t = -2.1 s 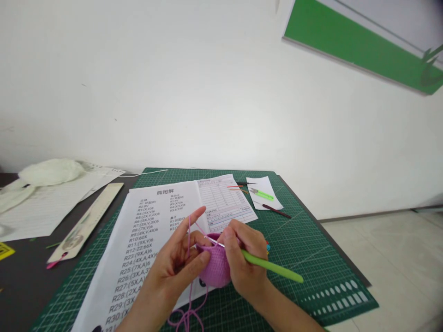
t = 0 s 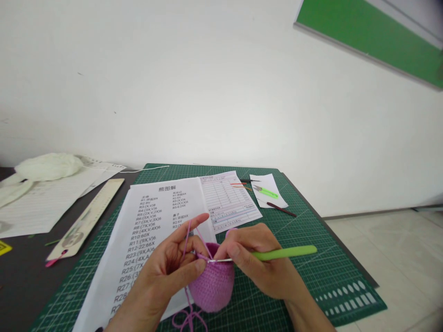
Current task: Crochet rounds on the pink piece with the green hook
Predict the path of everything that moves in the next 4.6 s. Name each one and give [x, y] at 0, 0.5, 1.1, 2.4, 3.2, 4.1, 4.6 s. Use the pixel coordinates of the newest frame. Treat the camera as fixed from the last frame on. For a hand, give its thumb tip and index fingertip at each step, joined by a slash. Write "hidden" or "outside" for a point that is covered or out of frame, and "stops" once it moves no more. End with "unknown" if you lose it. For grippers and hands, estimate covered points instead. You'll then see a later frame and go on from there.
green crochet hook: [264, 256] [259, 272] [252, 294] [264, 253] [251, 247] [239, 281] [266, 276]
pink crochet piece with yarn: [212, 279] [211, 260] [212, 255] [217, 278] [221, 270] [208, 252] [214, 271]
left hand: [209, 252]/[209, 216] [212, 251]/[199, 211] [209, 242]/[201, 211] [211, 253]/[213, 219] [218, 248]/[216, 218] [205, 242]/[203, 214] [207, 248]/[211, 220]
right hand: [225, 245]/[216, 272] [216, 246]/[226, 271] [221, 255]/[212, 263] [235, 233]/[218, 272] [222, 229]/[237, 260] [208, 255]/[207, 262] [225, 251]/[216, 274]

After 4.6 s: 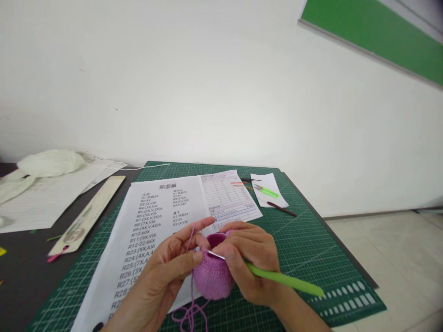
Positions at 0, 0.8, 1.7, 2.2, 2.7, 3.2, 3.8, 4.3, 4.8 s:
green crochet hook: [266, 274] [257, 287] [262, 274] [261, 276] [257, 243] [260, 243] [259, 254] [258, 251] [266, 253]
pink crochet piece with yarn: [214, 268] [215, 267] [217, 259] [215, 263] [219, 251] [225, 268] [222, 270] [223, 274] [214, 280]
left hand: [206, 245]/[211, 218] [215, 249]/[214, 218] [216, 242]/[205, 199] [204, 227]/[210, 212] [204, 227]/[209, 208] [218, 248]/[205, 202] [216, 246]/[208, 208] [215, 252]/[208, 208] [213, 251]/[211, 212]
right hand: [225, 249]/[216, 272] [222, 245]/[217, 255] [227, 241]/[219, 255] [230, 241]/[220, 252] [230, 220]/[220, 249] [229, 223]/[226, 252] [221, 230]/[240, 255] [226, 234]/[224, 260] [227, 243]/[217, 271]

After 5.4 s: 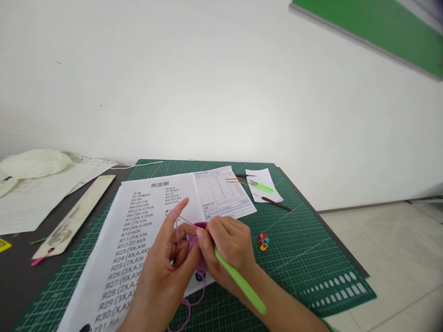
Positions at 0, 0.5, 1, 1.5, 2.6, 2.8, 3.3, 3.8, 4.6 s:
green crochet hook: [230, 270] [235, 283] [252, 266] [248, 266] [231, 287] [243, 284] [255, 261] [244, 286] [254, 273]
pink crochet piece with yarn: [201, 247] [198, 255] [200, 265] [204, 267] [197, 255] [199, 268] [205, 277] [201, 269] [205, 270]
left hand: [207, 242]/[187, 200] [195, 238]/[189, 204] [195, 238]/[191, 206] [199, 247]/[203, 212] [194, 243]/[197, 211] [193, 247]/[198, 213] [195, 246]/[202, 214] [200, 252]/[201, 214] [200, 249]/[192, 203]
right hand: [204, 229]/[206, 247] [207, 256]/[196, 257] [213, 244]/[208, 269] [211, 240]/[210, 260] [200, 260]/[194, 263] [209, 260]/[197, 271] [219, 246]/[211, 278] [206, 250]/[202, 258] [219, 242]/[211, 264]

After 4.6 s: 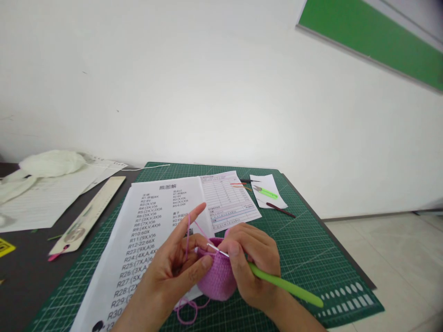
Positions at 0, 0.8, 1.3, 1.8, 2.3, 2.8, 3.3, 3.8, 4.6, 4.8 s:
green crochet hook: [264, 275] [260, 252] [265, 262] [233, 286] [251, 284] [266, 271] [265, 266] [253, 260] [241, 277] [253, 274]
pink crochet piece with yarn: [217, 271] [214, 282] [213, 273] [211, 248] [205, 266] [210, 270] [213, 271] [216, 270] [207, 255] [210, 268]
left hand: [212, 250]/[203, 205] [209, 252]/[207, 211] [211, 247]/[204, 211] [216, 240]/[197, 202] [203, 239]/[197, 208] [207, 244]/[202, 211] [209, 248]/[208, 215] [212, 248]/[211, 214] [204, 244]/[203, 212] [204, 246]/[206, 214]
right hand: [231, 244]/[222, 265] [226, 238]/[219, 272] [224, 243]/[230, 274] [211, 239]/[211, 256] [217, 256]/[208, 262] [225, 248]/[220, 272] [226, 242]/[226, 273] [218, 238]/[225, 262] [209, 252]/[207, 262] [221, 248]/[208, 267]

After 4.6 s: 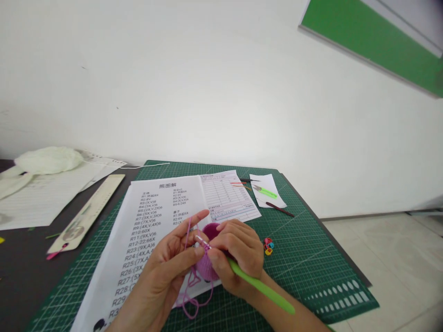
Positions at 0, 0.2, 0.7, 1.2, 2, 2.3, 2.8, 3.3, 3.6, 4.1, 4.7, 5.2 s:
green crochet hook: [244, 275] [256, 271] [267, 257] [254, 286] [257, 280] [259, 276] [258, 275] [260, 249] [258, 249] [256, 252] [253, 277] [255, 250]
pink crochet piece with yarn: [209, 254] [213, 266] [219, 273] [213, 268] [213, 260] [213, 267] [214, 261] [218, 253] [221, 269] [219, 273] [214, 271] [219, 273]
left hand: [207, 242]/[204, 211] [207, 244]/[208, 213] [211, 246]/[213, 216] [215, 250]/[213, 215] [213, 245]/[195, 199] [209, 240]/[196, 200] [199, 231]/[203, 214] [197, 232]/[203, 213] [213, 246]/[204, 207] [212, 248]/[205, 211] [212, 247]/[201, 207] [211, 249]/[200, 207]
right hand: [212, 250]/[210, 260] [224, 246]/[211, 265] [236, 239]/[224, 272] [224, 248]/[216, 262] [224, 250]/[216, 263] [228, 245]/[220, 262] [227, 243]/[220, 255] [230, 226]/[221, 249] [228, 229]/[222, 260] [225, 231]/[223, 258] [220, 241]/[230, 268] [224, 236]/[218, 263]

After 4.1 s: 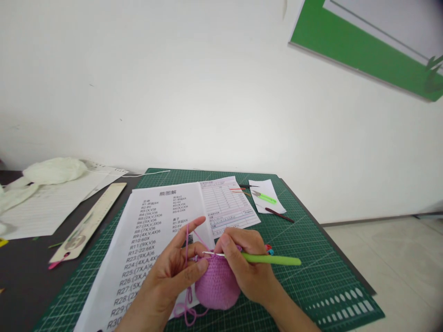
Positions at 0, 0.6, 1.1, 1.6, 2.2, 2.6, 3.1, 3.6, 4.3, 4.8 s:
green crochet hook: [253, 258] [250, 284] [252, 256] [262, 258] [235, 290] [245, 295] [262, 285] [265, 276] [248, 278] [230, 298]
pink crochet piece with yarn: [217, 280] [212, 278] [217, 280] [216, 288] [210, 255] [207, 266] [210, 278] [216, 282] [212, 266] [212, 258]
left hand: [210, 255]/[204, 218] [210, 254]/[200, 214] [209, 256]/[199, 214] [211, 263]/[203, 219] [211, 244]/[191, 209] [208, 249]/[197, 214] [207, 250]/[195, 216] [209, 257]/[206, 220] [213, 248]/[200, 215] [211, 253]/[202, 221]
right hand: [223, 238]/[221, 265] [217, 248]/[227, 275] [221, 243]/[216, 270] [225, 252]/[217, 277] [210, 244]/[212, 261] [216, 266]/[208, 267] [224, 258]/[220, 281] [227, 252]/[225, 280] [218, 242]/[224, 270] [211, 270]/[207, 275]

